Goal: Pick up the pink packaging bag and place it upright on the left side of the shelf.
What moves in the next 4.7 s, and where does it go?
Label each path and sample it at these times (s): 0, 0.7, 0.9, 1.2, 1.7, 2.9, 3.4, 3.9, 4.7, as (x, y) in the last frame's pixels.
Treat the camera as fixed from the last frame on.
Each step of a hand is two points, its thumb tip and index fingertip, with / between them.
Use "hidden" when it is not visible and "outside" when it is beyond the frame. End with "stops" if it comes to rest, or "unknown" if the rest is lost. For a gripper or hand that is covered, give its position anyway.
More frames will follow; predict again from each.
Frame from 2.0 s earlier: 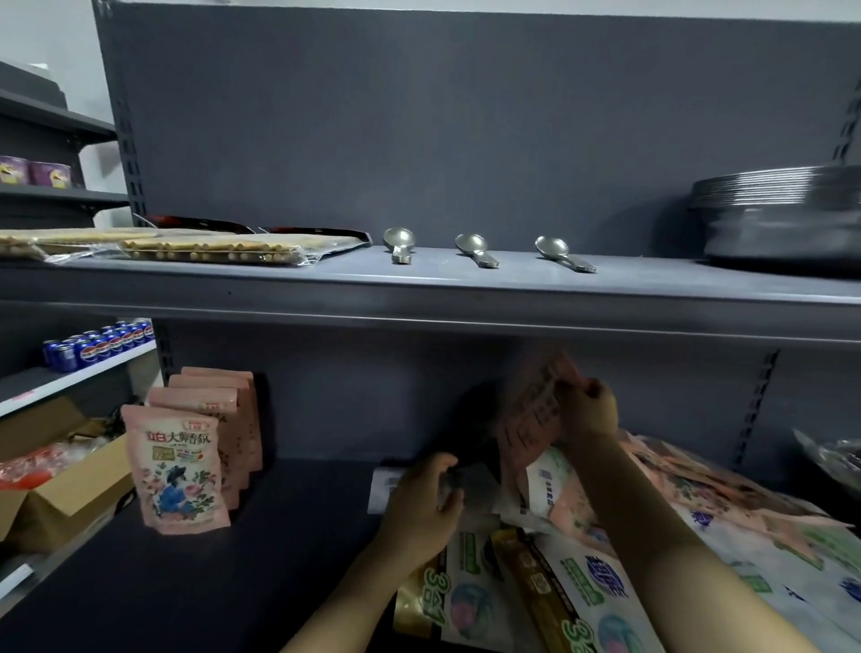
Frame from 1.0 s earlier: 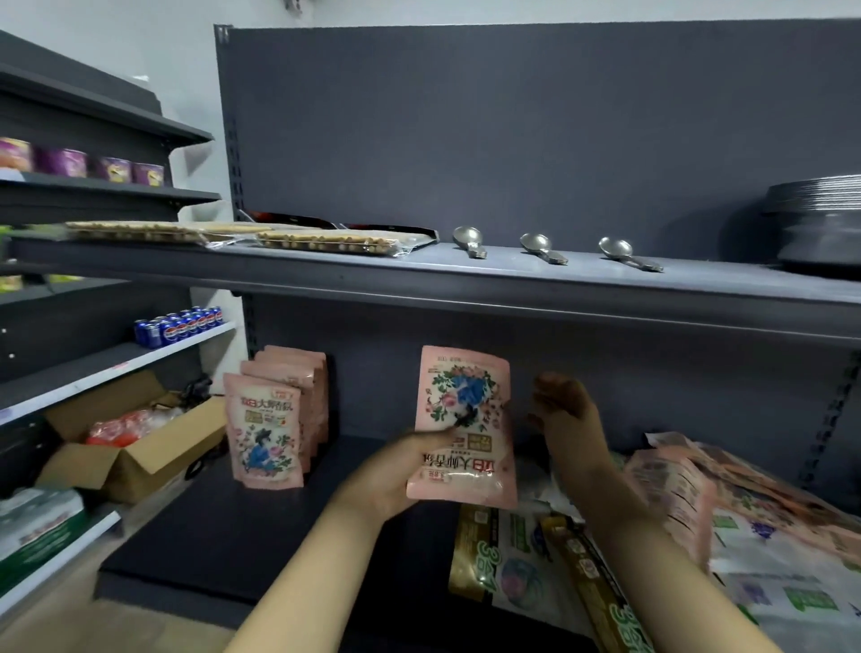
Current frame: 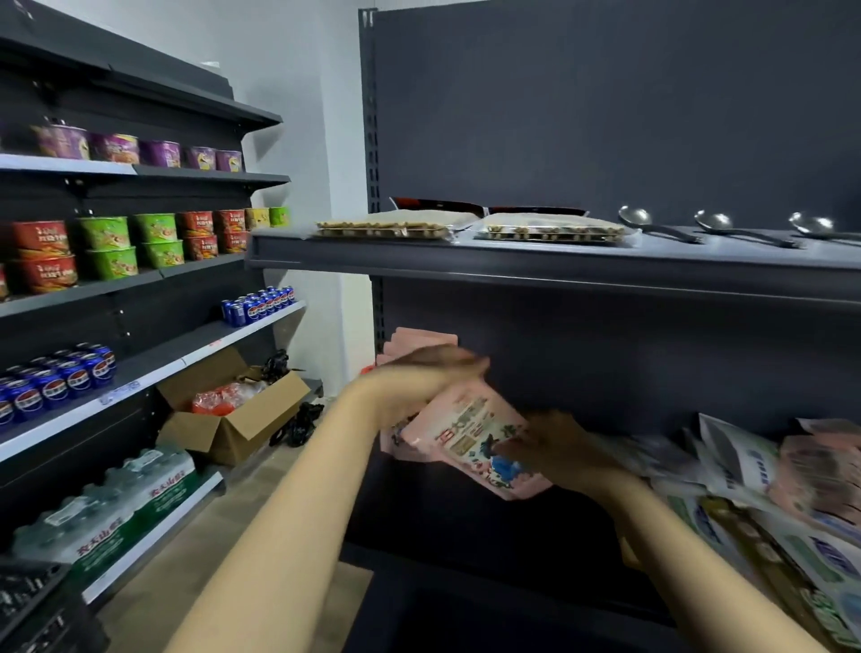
pink detergent pouch: (478, 438) (404, 433) (395, 426) (399, 431) (407, 428) (409, 406) stops
pink detergent pouch: (818, 481) (818, 481) (818, 481) (818, 481) (818, 481) (818, 481) (818, 481) (835, 482) (776, 425)
left hand: (494, 364)/(486, 367) (385, 446)/(404, 438) (369, 439)/(383, 442) (376, 451)/(390, 451) (371, 467)/(392, 458) (376, 398)/(368, 409) (558, 410)/(557, 407) (674, 433)/(670, 422) (772, 428)/(710, 365)
right hand: (494, 444)/(494, 434) (404, 435)/(404, 427) (397, 432)/(411, 422) (406, 437)/(430, 438) (415, 475)/(434, 457) (489, 460)/(489, 448) (687, 450)/(677, 447) (776, 511)/(789, 459) (860, 385)/(834, 376)

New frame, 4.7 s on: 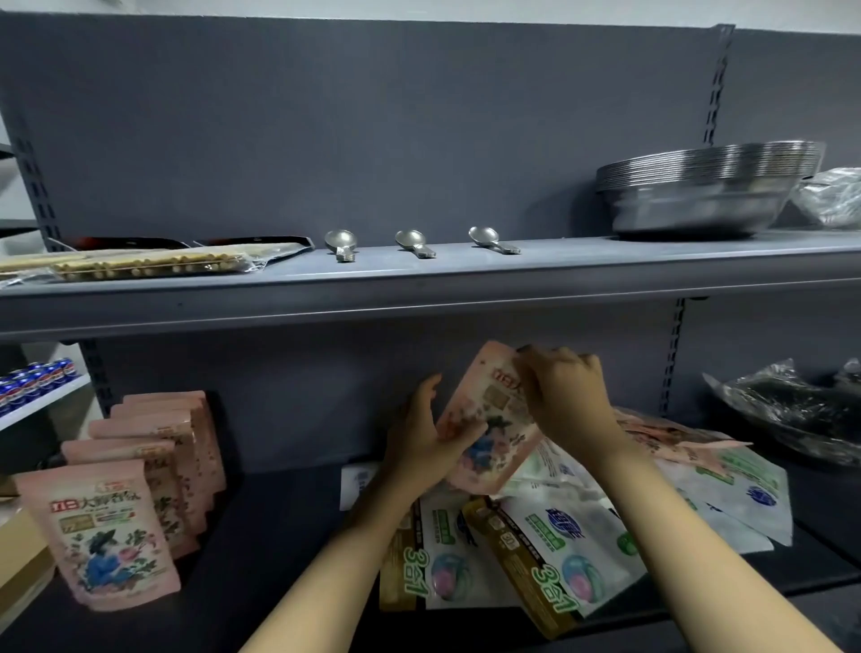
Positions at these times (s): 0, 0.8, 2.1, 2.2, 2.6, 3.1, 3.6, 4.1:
pink detergent pouch: (492, 419) (365, 447) (106, 574) (98, 576) (102, 569) (88, 576) stops
left hand: (483, 423)/(439, 374) (360, 434)/(363, 433) outside/(82, 609) outside/(77, 607) (58, 652)/(76, 601) outside/(45, 607) outside (374, 458)/(371, 424)
right hand: (533, 370)/(519, 365) (354, 505)/(345, 470) outside/(102, 590) outside/(101, 594) outside/(98, 594) outside/(86, 604) (180, 548)/(169, 534) (409, 459)/(399, 456)

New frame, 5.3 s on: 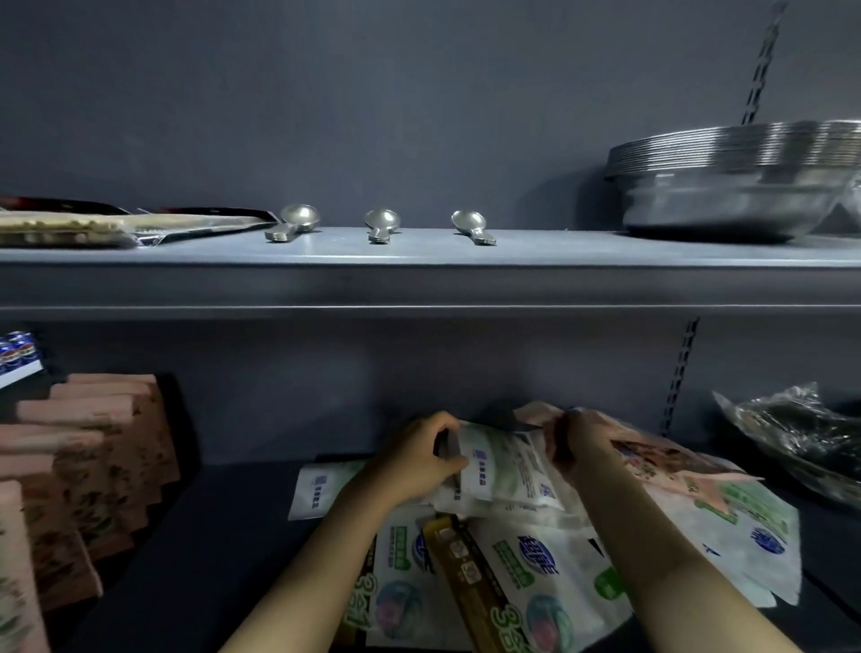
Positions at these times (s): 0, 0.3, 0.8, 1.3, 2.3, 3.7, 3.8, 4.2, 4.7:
pink detergent pouch: (579, 420) (521, 411) (411, 409) (387, 411) (276, 415) (268, 419) (266, 418) (258, 406) (258, 406)
left hand: (469, 451)/(462, 418) (487, 438)/(466, 356) (411, 421)/(406, 419) (381, 441)/(396, 428) (250, 439)/(245, 439) (248, 427)/(232, 408) (238, 401)/(210, 378) (399, 370)/(387, 336) (531, 441)/(529, 415)
right hand: (561, 420)/(549, 411) (504, 392)/(490, 405) (422, 398)/(421, 431) (381, 432)/(375, 417) (295, 436)/(310, 424) (294, 432)/(308, 425) (305, 417)/(316, 409) (468, 394)/(470, 395) (596, 435)/(611, 416)

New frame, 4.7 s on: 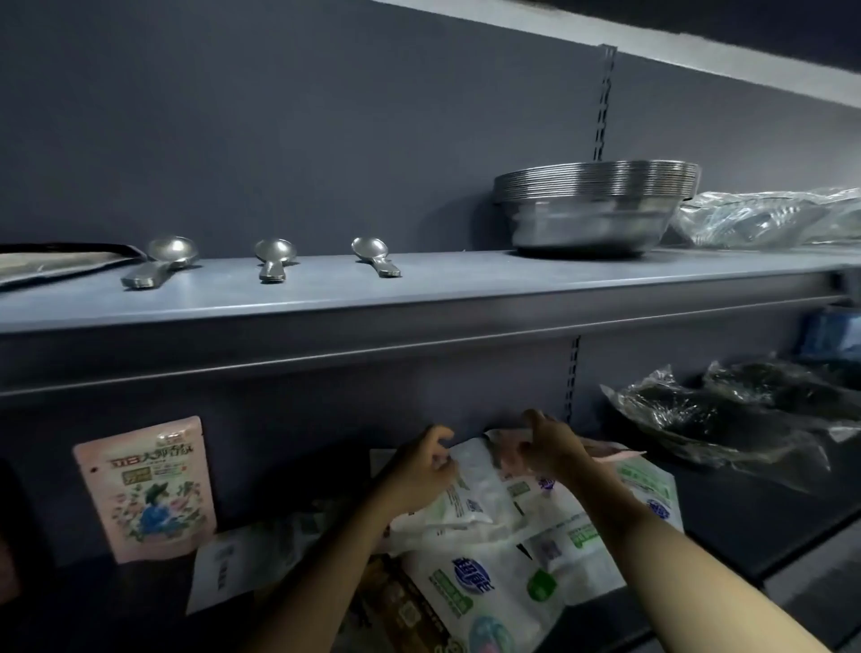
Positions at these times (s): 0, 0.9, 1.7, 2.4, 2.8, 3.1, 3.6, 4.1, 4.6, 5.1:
pink detergent pouch: (527, 451) (474, 408) (278, 461) (177, 487) (125, 515) (121, 532) (160, 511) (149, 511) (122, 502) (122, 502)
left hand: (454, 459)/(450, 433) (409, 413)/(435, 437) (263, 479)/(259, 435) (122, 501)/(126, 489) (61, 548)/(69, 542) (95, 570)/(59, 583) (136, 555)/(126, 531) (129, 557)/(127, 536) (40, 496)/(28, 475) (371, 461)/(378, 466)
right hand: (512, 441)/(523, 420) (509, 390)/(492, 393) (269, 470)/(245, 497) (149, 497)/(148, 499) (100, 570)/(155, 516) (128, 561)/(147, 538) (162, 547)/(178, 522) (153, 553)/(168, 523) (234, 457)/(238, 448) (493, 464)/(494, 466)

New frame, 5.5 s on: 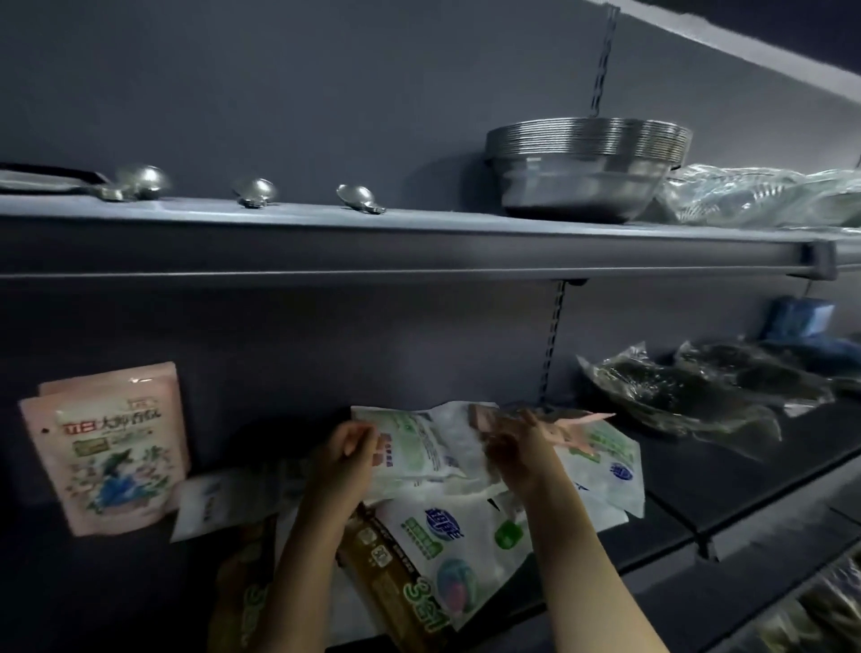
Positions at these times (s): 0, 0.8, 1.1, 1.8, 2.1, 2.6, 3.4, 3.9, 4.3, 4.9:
pink detergent pouch: (531, 427) (430, 445) (352, 459) (152, 482) (58, 521) (86, 510) (128, 477) (112, 476) (101, 481) (101, 481)
left hand: (371, 427)/(379, 431) (363, 415)/(371, 430) (359, 440)/(338, 421) (149, 500)/(127, 462) (58, 576)/(30, 512) (65, 569)/(30, 554) (58, 557)/(72, 540) (57, 554)/(75, 538) (38, 484)/(32, 469) (417, 421)/(413, 401)
right hand: (496, 427)/(504, 412) (455, 441)/(452, 432) (371, 476)/(370, 466) (162, 502)/(173, 468) (79, 535)/(81, 492) (78, 558)/(137, 510) (125, 532)/(172, 501) (134, 520)/(162, 500) (179, 475)/(195, 468) (470, 440)/(481, 429)

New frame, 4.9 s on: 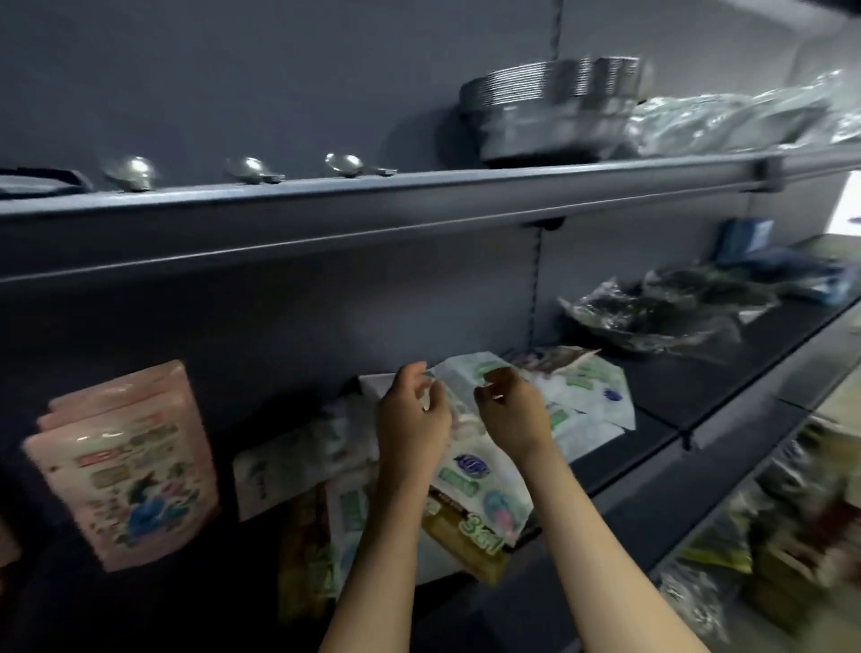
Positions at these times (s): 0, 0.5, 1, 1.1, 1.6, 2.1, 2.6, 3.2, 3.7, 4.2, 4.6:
pink detergent pouch: (552, 359) (559, 355) (556, 347) (558, 333) (446, 363) (275, 408) (103, 431) (133, 467) (97, 498) (140, 521) (146, 507)
left hand: (433, 375)/(424, 358) (485, 380)/(470, 364) (455, 388)/(446, 377) (458, 388)/(447, 377) (474, 408)/(413, 371) (273, 434)/(266, 420) (98, 476)/(129, 486) (91, 494)/(102, 472) (71, 536)/(73, 519) (84, 586)/(103, 565) (112, 589)/(113, 556)
right hand: (480, 385)/(487, 374) (525, 371)/(532, 352) (532, 357)/(524, 361) (532, 345)/(521, 340) (449, 341)/(433, 350) (269, 379)/(254, 401) (28, 502)/(98, 396) (133, 451)/(105, 467) (59, 555)/(62, 510) (160, 572)/(197, 534) (188, 560)/(206, 530)

